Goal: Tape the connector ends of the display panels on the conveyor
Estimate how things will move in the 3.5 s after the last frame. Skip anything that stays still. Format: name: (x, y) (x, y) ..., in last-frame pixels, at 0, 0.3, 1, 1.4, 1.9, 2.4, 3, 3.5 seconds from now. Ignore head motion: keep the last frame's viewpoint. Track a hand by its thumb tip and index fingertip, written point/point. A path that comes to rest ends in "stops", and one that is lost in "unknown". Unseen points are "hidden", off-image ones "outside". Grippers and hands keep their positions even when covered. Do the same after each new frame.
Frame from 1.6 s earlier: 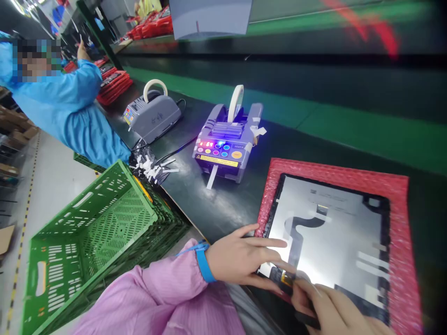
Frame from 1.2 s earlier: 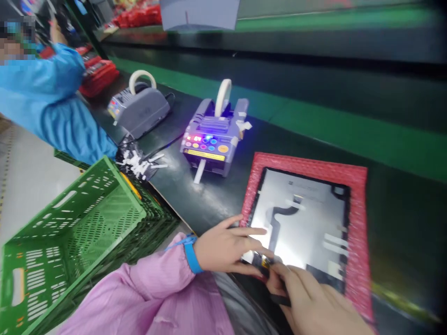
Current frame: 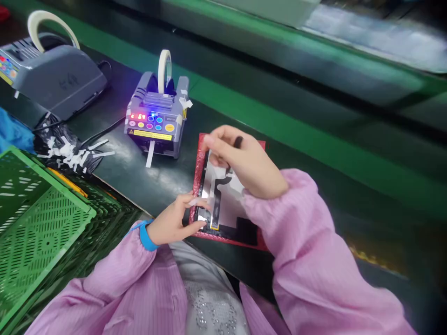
black tweezers: (237, 145) (209, 111) (264, 169) (292, 228) (300, 241) (340, 237) (332, 231) (306, 256)
white tape strip: (199, 202) (195, 199) (188, 186) (114, 154) (124, 159) (206, 220) (215, 218) (215, 227)
yellow tape piece: hidden hidden hidden hidden hidden hidden (281, 210) (240, 219)
left hand: (203, 224)/(202, 204) (198, 218)/(196, 201) (188, 204)/(191, 199) (144, 165)/(128, 167) (154, 170)/(134, 170) (211, 222)/(213, 215) (220, 233)/(216, 216) (215, 234)/(211, 224)
right hand: (201, 135)/(210, 148) (177, 99)/(190, 114) (296, 120)/(265, 151) (360, 195)/(283, 213) (349, 221)/(290, 232) (317, 217)/(320, 221) (304, 213)/(310, 222) (279, 234)/(284, 245)

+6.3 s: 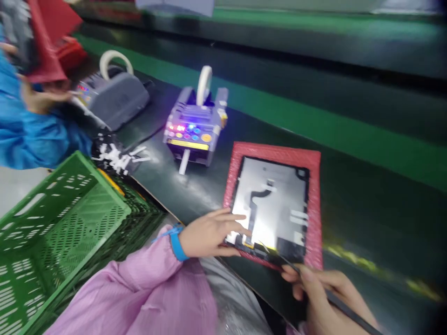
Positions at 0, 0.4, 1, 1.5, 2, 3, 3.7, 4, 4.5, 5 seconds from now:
black tweezers: (328, 296) (337, 294) (334, 291) (309, 282) (305, 279) stops
yellow tape piece: (269, 249) (272, 249) (266, 247) (255, 236) stops
left hand: (244, 259)/(250, 235) (247, 249)/(258, 232) (250, 248)/(259, 232) (250, 248)/(259, 231) (248, 248)/(259, 231) (248, 248)/(258, 230) (249, 247)/(259, 233) stops
right hand: (297, 265)/(299, 277) (307, 268)/(311, 280) (302, 266)/(310, 279) (280, 259)/(288, 269) (276, 255)/(285, 265) (274, 256)/(282, 264) stops

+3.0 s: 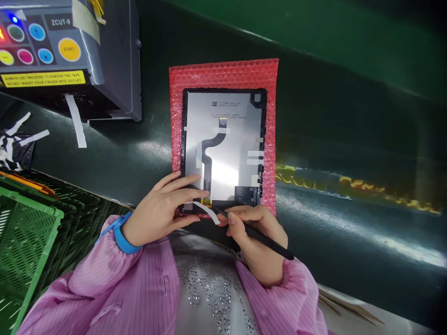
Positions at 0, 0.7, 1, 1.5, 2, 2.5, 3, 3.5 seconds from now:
black tweezers: (256, 234) (256, 234) (256, 232) (256, 233) (256, 233) (254, 233) (254, 234) (277, 267)
white tape strip: (207, 210) (208, 210) (209, 210) (208, 212) (208, 211) (206, 213) (209, 231) (214, 244)
left hand: (201, 218)/(209, 196) (201, 218)/(209, 199) (200, 218)/(208, 198) (201, 218)/(209, 200) (201, 217)/(210, 200) (201, 218)/(210, 198) (197, 217)/(191, 220) (195, 221)/(198, 229)
right hand: (227, 218)/(235, 226) (227, 217)/(237, 224) (227, 217)/(234, 223) (227, 215)/(235, 223) (226, 216)/(235, 223) (225, 217)/(233, 223) (224, 217)/(232, 222) (243, 234)/(238, 224)

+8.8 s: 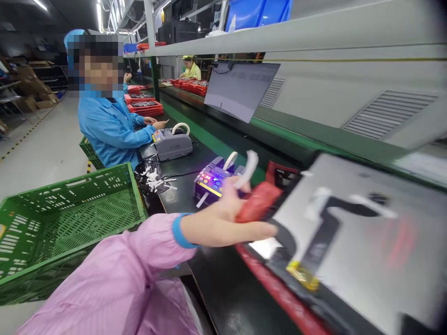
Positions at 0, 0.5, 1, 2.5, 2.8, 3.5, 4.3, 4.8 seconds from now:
black tweezers: hidden hidden outside hidden outside (282, 304) (279, 305) (274, 302)
display panel on red bubble wrap: (360, 247) (310, 274) (312, 265) (314, 263) (309, 260) (297, 248) (293, 245) (292, 246)
white tape strip: (248, 169) (262, 229) (251, 230) (257, 251) (261, 251) (277, 276) (281, 276) (283, 277)
yellow tape piece: (302, 274) (279, 284) (270, 278) (276, 277) (277, 277) (266, 272) (264, 275) hidden
left hand: (274, 234)/(251, 195) (277, 265)/(264, 238) (255, 251)/(255, 231) (249, 264)/(256, 259) (254, 270)/(264, 259) (255, 280)/(280, 270) stops

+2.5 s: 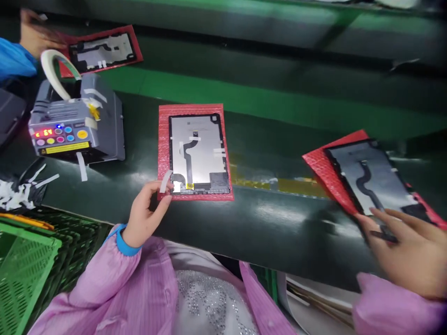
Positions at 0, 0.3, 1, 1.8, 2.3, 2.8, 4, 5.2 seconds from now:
black tweezers: hidden (316, 214) (205, 197) (204, 199) (201, 200) (202, 200) hidden (148, 128)
white tape strip: (166, 181) (168, 178) (193, 180) (195, 177) (196, 177) (198, 177) (195, 175) (133, 182)
left hand: (168, 198)/(169, 189) (174, 200)/(172, 184) (184, 199)/(192, 173) (183, 197)/(191, 174) (184, 197)/(191, 175) (185, 198)/(191, 175) (184, 199)/(188, 174) (148, 210)/(138, 191)

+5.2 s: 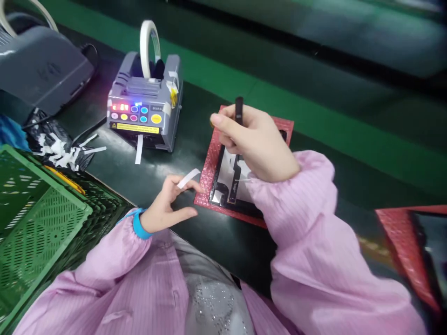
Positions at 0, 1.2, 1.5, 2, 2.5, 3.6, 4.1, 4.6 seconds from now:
black tweezers: (238, 126) (339, 227) (363, 233) (363, 214) (367, 211) (282, 215) stops
white tape strip: (189, 178) (112, 171) (108, 167) (219, 211) (218, 198) (230, 204) (229, 205) (230, 210)
yellow tape piece: hidden hidden hidden (304, 192) (306, 184) (238, 196) stops
left hand: (198, 212)/(192, 189) (150, 174)/(128, 174) (177, 168)/(160, 161) (217, 212)/(227, 204) (217, 204)/(226, 200) (218, 205)/(226, 199) (216, 205)/(223, 202) (217, 207)/(226, 201)
right hand: (208, 115)/(223, 127) (354, 211)/(306, 212) (382, 228)/(337, 205) (335, 191)/(339, 202) (342, 189)/(344, 204) (258, 200)/(263, 209) stops

